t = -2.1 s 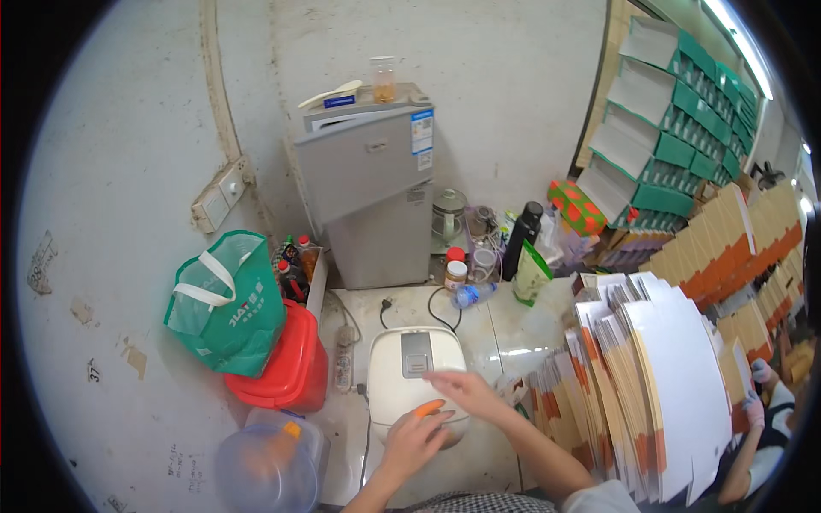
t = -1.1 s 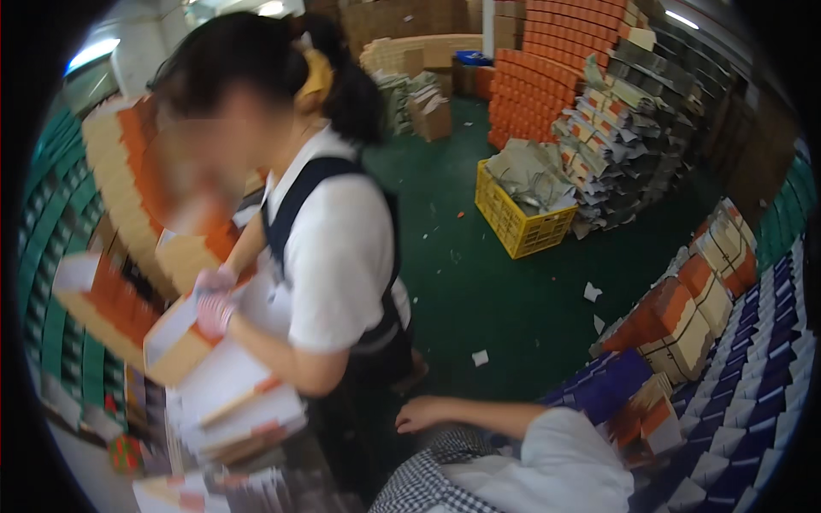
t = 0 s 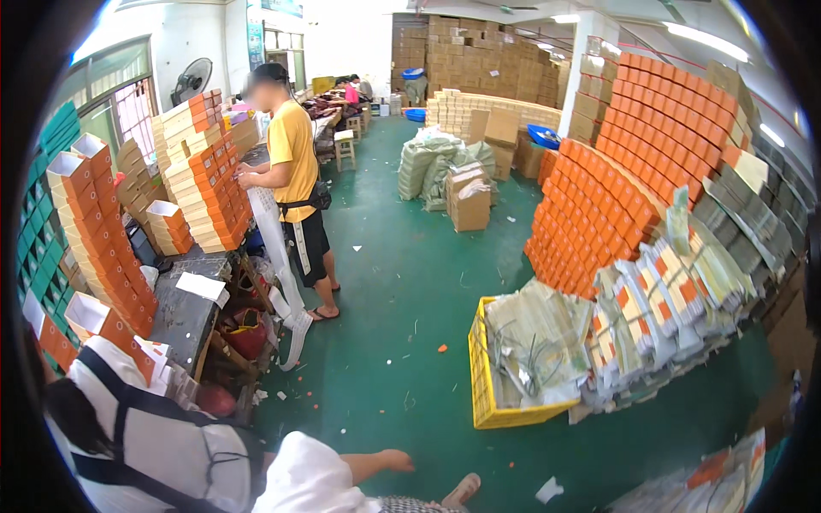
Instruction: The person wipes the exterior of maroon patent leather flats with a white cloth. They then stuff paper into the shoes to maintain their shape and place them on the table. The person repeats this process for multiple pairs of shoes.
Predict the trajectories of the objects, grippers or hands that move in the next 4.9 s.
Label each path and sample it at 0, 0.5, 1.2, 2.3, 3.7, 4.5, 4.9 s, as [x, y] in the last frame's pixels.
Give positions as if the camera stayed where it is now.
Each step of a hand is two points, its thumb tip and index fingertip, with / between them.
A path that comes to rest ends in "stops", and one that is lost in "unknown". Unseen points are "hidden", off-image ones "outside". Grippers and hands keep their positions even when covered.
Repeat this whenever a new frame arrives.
left hand: [412, 473]/[409, 470] [415, 407]/[409, 398] [409, 278]/[407, 280] [380, 182]/[379, 187] [318, 130]/[316, 132] stops
right hand: outside [533, 294]/[534, 292] [468, 260]/[469, 269] [427, 181]/[429, 183] [336, 128]/[336, 131] [338, 148]/[339, 150] [337, 149]/[337, 151]

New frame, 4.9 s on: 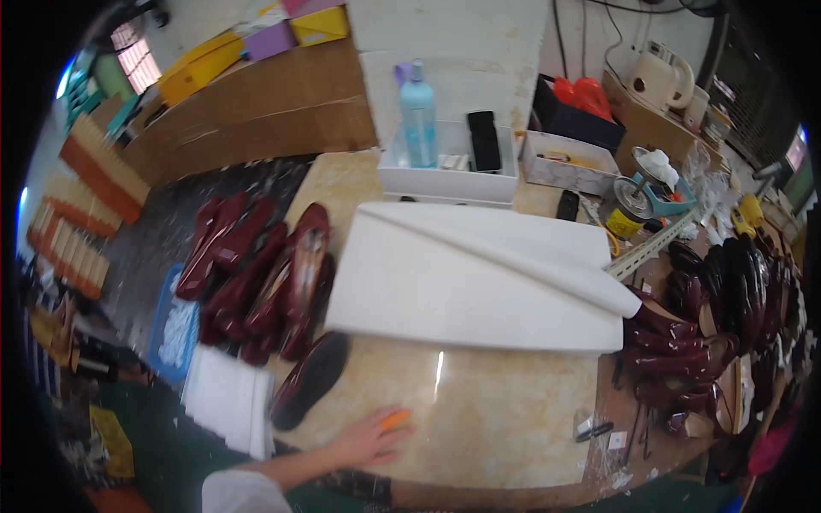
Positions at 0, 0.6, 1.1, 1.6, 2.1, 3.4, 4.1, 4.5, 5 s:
maroon patent flat shoe: [310, 380] [309, 378] [276, 264] hidden hidden hidden hidden hidden hidden
maroon patent flat shoe: hidden hidden [677, 333] [659, 333] [457, 409] [446, 446] stops
maroon patent flat shoe: hidden hidden [661, 352] [635, 357] [578, 391] [482, 415] stops
maroon patent flat shoe: hidden hidden [650, 371] [628, 379] [549, 418] hidden [527, 424] [525, 427] [520, 438]
white stuffing paper: hidden hidden hidden hidden hidden [526, 435] [521, 438] [523, 411] [528, 416]
left hand: [401, 455]/[415, 427] [312, 395]/[297, 360] [268, 284]/[260, 242] [623, 413]/[619, 410] [432, 437]/[426, 413] [513, 501]/[514, 490] [519, 499]/[514, 490] [519, 498]/[509, 490] [481, 287]/[480, 265]
right hand: [516, 475]/[523, 469] [545, 508]/[546, 497] [666, 391]/[674, 357] [643, 394]/[660, 373] [540, 467]/[550, 449] [543, 447]/[517, 442] [531, 442]/[526, 422] [525, 405]/[544, 372] [544, 448]/[567, 416]

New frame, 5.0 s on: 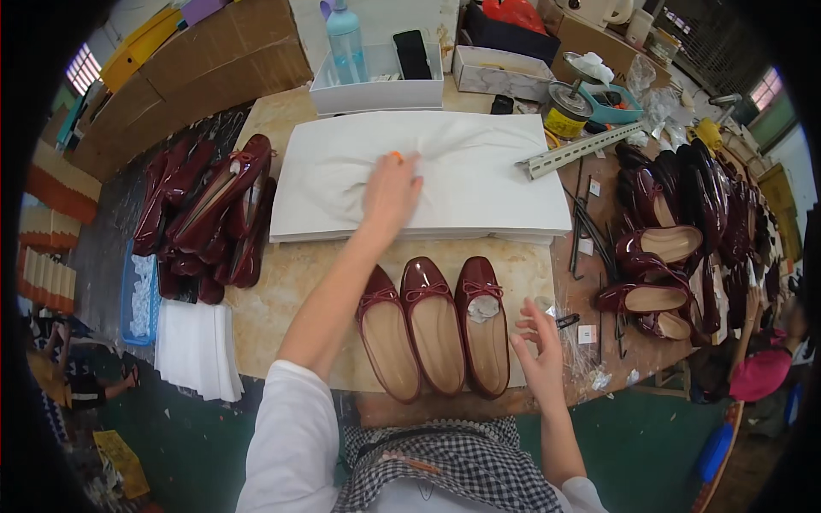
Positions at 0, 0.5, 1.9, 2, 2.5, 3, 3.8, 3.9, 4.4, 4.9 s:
maroon patent flat shoe: [387, 336] [387, 336] [387, 336] [387, 336] [387, 336] [385, 327] [398, 318] [395, 321] [389, 284] [380, 292]
white stuffing paper: [404, 173] [435, 343] [440, 303] stops
white stuffing paper: hidden hidden [402, 165] [468, 244] [387, 358] [391, 303] [390, 301] [386, 300] [390, 259] [387, 270]
black plastic shoe stick: hidden hidden hidden hidden hidden hidden [580, 232] [578, 236] [415, 323] [415, 304]
left hand: [423, 178]/[420, 159] [422, 315]/[416, 286] [443, 179]/[435, 161] [492, 287]/[488, 278] [379, 317]/[379, 286] [449, 395]/[427, 381] [374, 340]/[367, 315] [367, 339]/[363, 314] [380, 313]/[385, 287] [360, 319]/[371, 286]
right hand: [512, 338]/[529, 301] [476, 350]/[485, 294] [493, 344]/[503, 308] [523, 323]/[524, 291] [399, 366]/[384, 319] [392, 314]/[384, 301] [576, 247]/[584, 248] [573, 250]/[582, 251] [461, 350]/[460, 319] [436, 353]/[430, 329]

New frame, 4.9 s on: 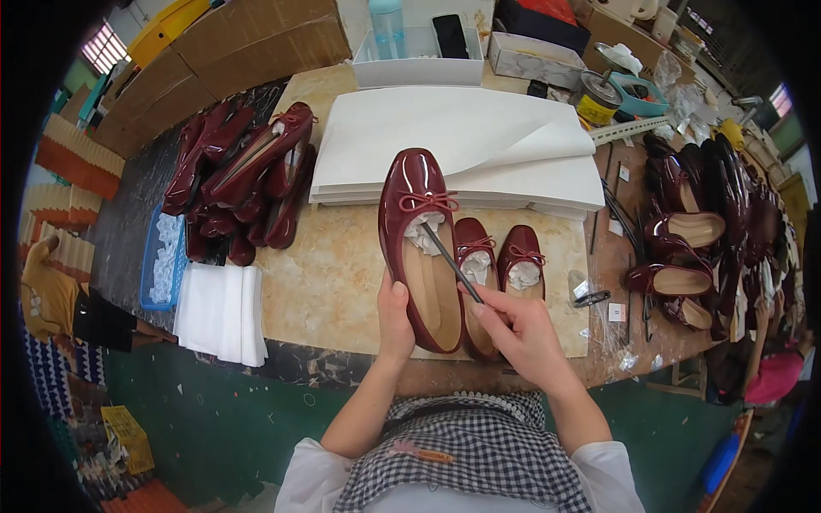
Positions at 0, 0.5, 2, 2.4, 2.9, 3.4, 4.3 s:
maroon patent flat shoe: [419, 250] [426, 270] [364, 295] stops
maroon patent flat shoe: [476, 285] [476, 285] [429, 254] [438, 262] [417, 285] [417, 285] [423, 275]
maroon patent flat shoe: [521, 276] [521, 276] [521, 276] [521, 276] [525, 293] [464, 268] [475, 300]
white stuffing paper: [523, 274] [523, 274] [523, 274] [523, 274] [526, 273] [465, 245] hidden
white stuffing paper: [475, 268] [475, 268] [430, 246] [437, 245] [434, 267] hidden hidden
black plastic shoe stick: [453, 264] [428, 272] [361, 300] stops
black plastic shoe stick: hidden hidden [457, 266] [448, 268] [408, 295] [408, 295] hidden
black plastic shoe stick: hidden hidden hidden hidden [606, 222] [502, 280] hidden
left hand: [397, 279]/[406, 251] [395, 298]/[419, 287] [395, 279]/[414, 258] [399, 303]/[432, 287] [505, 309]/[494, 266] [446, 281]/[460, 275] [448, 326]/[436, 283]
right hand: [476, 312]/[469, 289] [447, 311]/[447, 287] [489, 310]/[475, 289] [458, 300]/[458, 278] [618, 232]/[623, 233] [525, 329]/[522, 302] [558, 312]/[561, 284]

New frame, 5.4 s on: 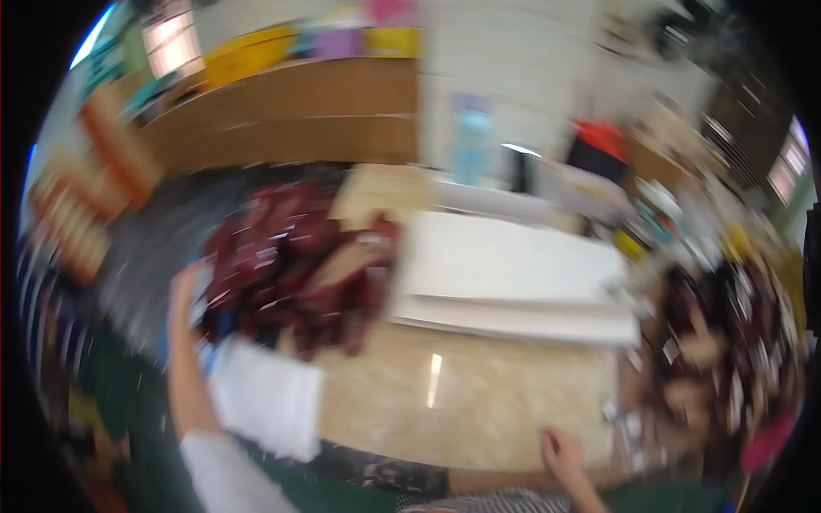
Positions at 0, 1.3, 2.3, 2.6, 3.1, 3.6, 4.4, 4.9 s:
maroon patent flat shoe: hidden [437, 412] [488, 417] stops
maroon patent flat shoe: [676, 388] [676, 388] [676, 388] [676, 388] [676, 388] [676, 388] [676, 388] [501, 397]
maroon patent flat shoe: hidden [682, 346] [570, 422] [570, 422] [554, 396] stops
white stuffing paper: hidden hidden [564, 336] [576, 464] [559, 415] [551, 385] stops
white stuffing paper: hidden hidden hidden hidden hidden hidden [577, 470] [517, 425]
left hand: [192, 263]/[196, 264] [398, 426]/[397, 415] [568, 394]/[564, 383] [554, 450]/[563, 433] [568, 467]/[555, 463] [560, 461]/[548, 458] [566, 449]/[576, 436] [535, 457]/[526, 448]
right hand: [544, 437]/[542, 428] [697, 340]/[695, 336] [607, 415]/[601, 395] [560, 439]/[551, 416] [556, 415]/[556, 398] [544, 388]/[555, 360] [566, 437]/[545, 415] [530, 418]/[526, 403]

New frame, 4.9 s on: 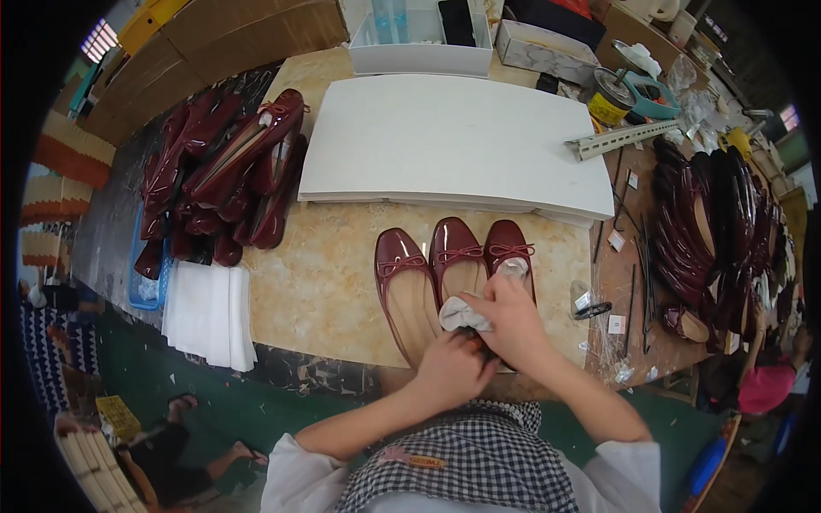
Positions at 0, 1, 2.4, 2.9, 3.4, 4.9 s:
maroon patent flat shoe: [408, 295] [408, 295] [410, 296] [404, 291] [413, 256] [336, 301]
white stuffing paper: [462, 314] [462, 260] [462, 260] [462, 260] [462, 260] [455, 237]
white stuffing paper: hidden [446, 139] [399, 270] [393, 265] [410, 221] hidden
black plastic shoe stick: hidden hidden hidden [632, 298] [449, 273] [328, 307]
left hand: [489, 359]/[479, 345] [468, 159]/[463, 136] [450, 368]/[439, 365] [371, 318]/[362, 283] [392, 279]/[409, 262] [420, 292]/[434, 280]
right hand: [480, 306]/[473, 286] [533, 307]/[539, 276] [405, 264]/[410, 241] [630, 317]/[638, 318] [481, 329]/[472, 297] [537, 319]/[540, 289]

